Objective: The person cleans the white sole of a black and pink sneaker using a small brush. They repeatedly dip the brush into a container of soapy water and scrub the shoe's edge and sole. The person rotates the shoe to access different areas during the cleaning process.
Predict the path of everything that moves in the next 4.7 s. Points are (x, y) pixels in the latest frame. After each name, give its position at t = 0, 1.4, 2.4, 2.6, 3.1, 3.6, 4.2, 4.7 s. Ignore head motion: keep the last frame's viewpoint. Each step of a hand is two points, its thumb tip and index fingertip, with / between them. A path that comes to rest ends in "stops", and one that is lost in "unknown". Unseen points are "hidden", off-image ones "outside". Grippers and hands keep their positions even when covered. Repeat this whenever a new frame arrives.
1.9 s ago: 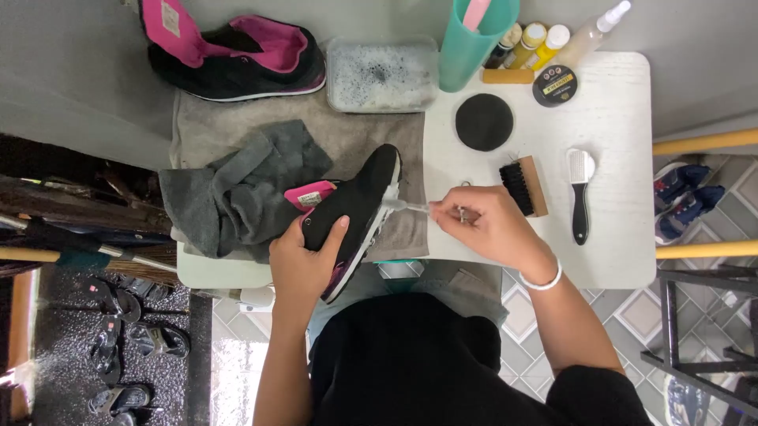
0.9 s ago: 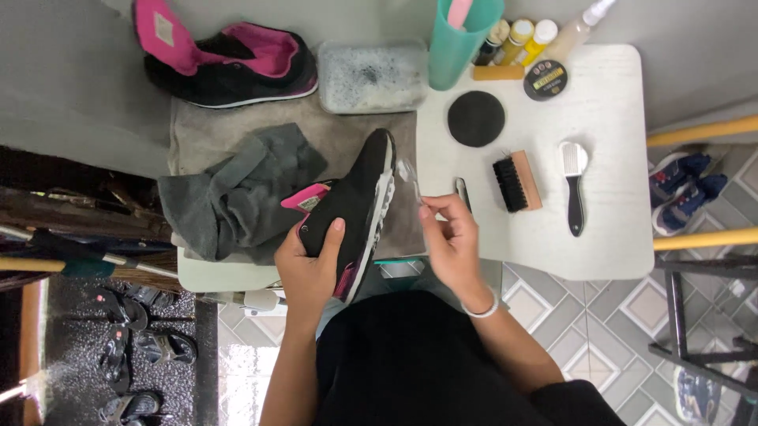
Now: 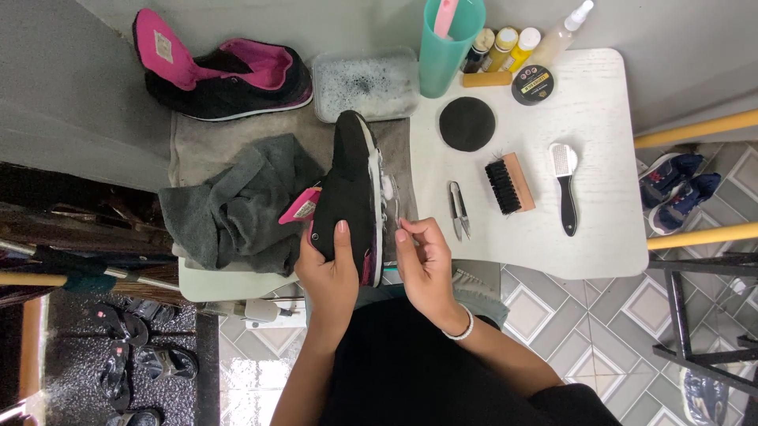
black and pink sneaker: (352, 199) (336, 196) (341, 199) (349, 202) (356, 199) (355, 213) stops
small clear toothbrush: (397, 213) (393, 229) (411, 226) (416, 223) (402, 240) (435, 187) (425, 191) (416, 207)
left hand: (336, 218)/(339, 225) (334, 213)/(322, 208) (341, 212)/(328, 215) (348, 207)/(332, 232) (351, 203)/(339, 225) (346, 210)/(325, 241) (350, 213)/(326, 221) (351, 213)/(326, 226)
right hand: (407, 234)/(399, 233) (402, 245)/(395, 244) (416, 242)/(415, 241) (427, 232)/(426, 233) (418, 249)/(414, 256) (449, 195)/(447, 201) (441, 199)/(437, 203) (429, 211)/(429, 222)

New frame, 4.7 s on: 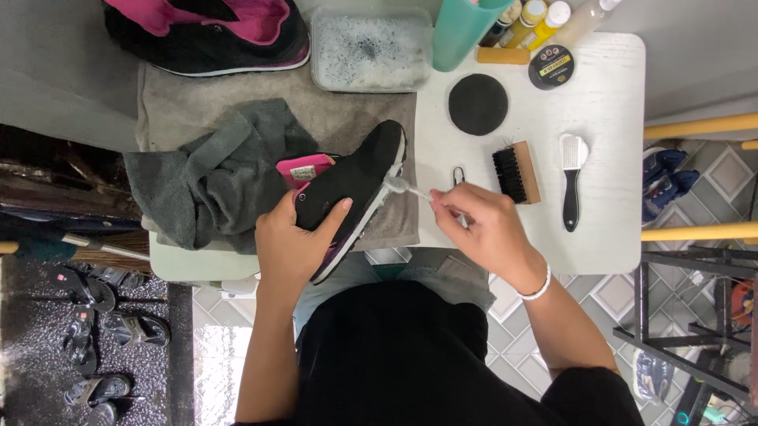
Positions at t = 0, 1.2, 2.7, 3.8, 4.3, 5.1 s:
small clear toothbrush: (423, 195) (425, 209) (415, 216) (443, 188) (433, 202) (435, 204)
left hand: (349, 197)/(321, 210) (352, 198)/(321, 219) (347, 191)/(320, 214) (356, 204)/(320, 218) (353, 203)/(321, 217) (353, 201)/(319, 225)
right hand: (437, 201)/(436, 213) (436, 223)/(434, 229) (427, 227)/(426, 235) (457, 198)/(455, 207) (450, 207)/(445, 214) (450, 214)/(446, 219)

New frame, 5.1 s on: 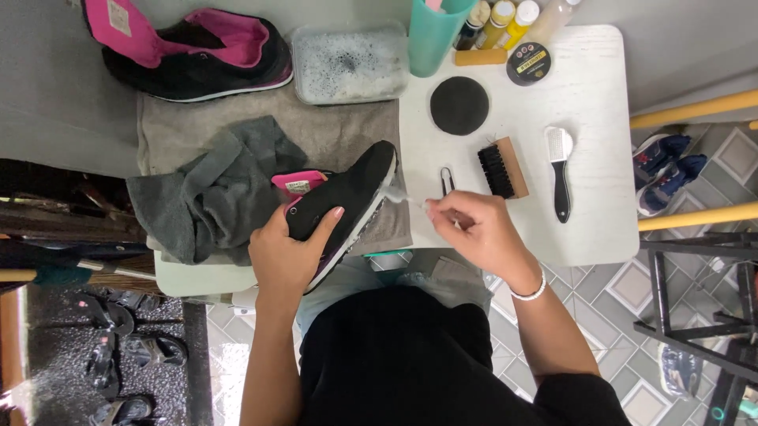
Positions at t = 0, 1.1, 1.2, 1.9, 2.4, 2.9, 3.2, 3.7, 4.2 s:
small clear toothbrush: (418, 204) (427, 191) (422, 204) (422, 195) (426, 190) (416, 209) (412, 217) (382, 264) (428, 187)
right hand: (434, 213)/(430, 218) (440, 198)/(437, 207) (436, 210)/(435, 219) (432, 200)/(433, 209) (437, 196)/(439, 208) (428, 216)/(434, 230) (420, 224)/(422, 235) (389, 272)/(395, 277) (442, 203)/(435, 207)

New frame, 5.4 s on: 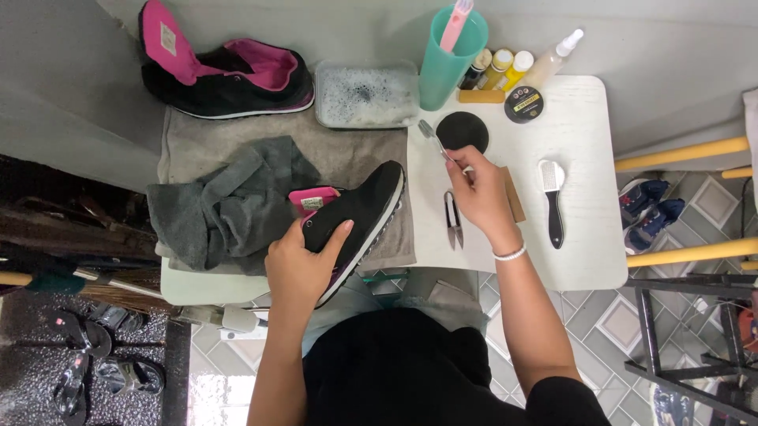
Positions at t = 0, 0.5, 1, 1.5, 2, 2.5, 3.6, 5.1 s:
small clear toothbrush: (442, 149) (421, 226) (416, 235) (398, 259) (413, 244) (398, 261) (418, 226) (413, 234)
right hand: (452, 163)/(446, 158) (439, 235)/(429, 239) (430, 250)/(424, 255) (414, 272)/(410, 280) (426, 257)/(426, 267) (410, 277)/(408, 281) (431, 239)/(430, 249) (431, 246)/(425, 255)

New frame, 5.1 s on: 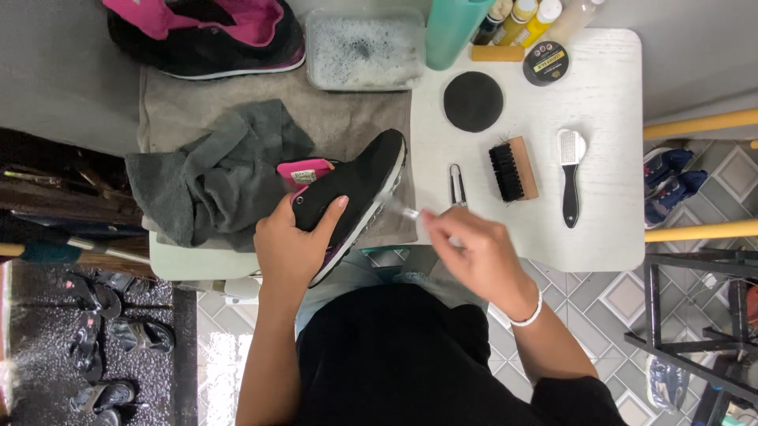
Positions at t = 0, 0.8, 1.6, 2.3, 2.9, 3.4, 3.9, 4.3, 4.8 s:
small clear toothbrush: (413, 213) (420, 199) (435, 181) (440, 164) (440, 157) (440, 148) (434, 154) (433, 163) (430, 156)
right hand: (432, 227)/(425, 236) (431, 206)/(426, 217) (444, 183)/(439, 189) (451, 168)/(446, 174) (453, 161)/(447, 164) (454, 156)/(448, 155) (450, 161)/(442, 166) (454, 173)/(449, 180) (442, 168)/(439, 180)

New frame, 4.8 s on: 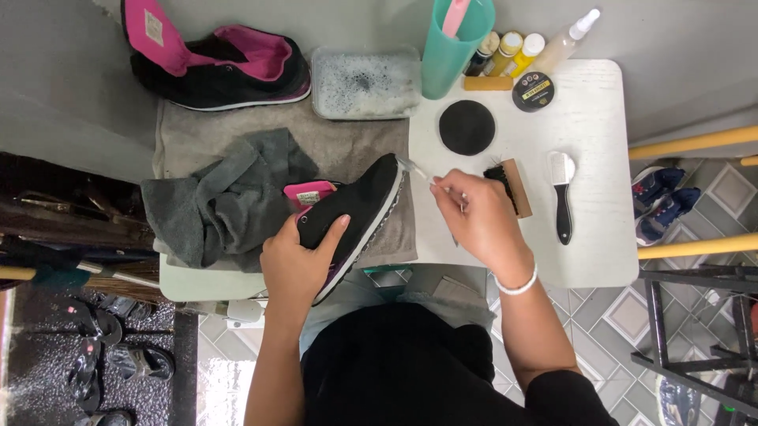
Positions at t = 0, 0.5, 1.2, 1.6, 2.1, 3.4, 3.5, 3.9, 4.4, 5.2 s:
small clear toothbrush: (428, 178) (427, 199) (426, 198) (430, 197) (429, 180) (428, 191) (419, 218) (405, 246) (392, 257) (377, 277)
right hand: (439, 188)/(436, 200) (438, 214)/(439, 218) (433, 213)/(434, 215) (440, 208)/(437, 214) (439, 191)/(437, 202) (444, 199)/(442, 207) (438, 223)/(436, 231) (421, 250)/(422, 260) (406, 269)/(405, 280) (388, 288)/(399, 304)

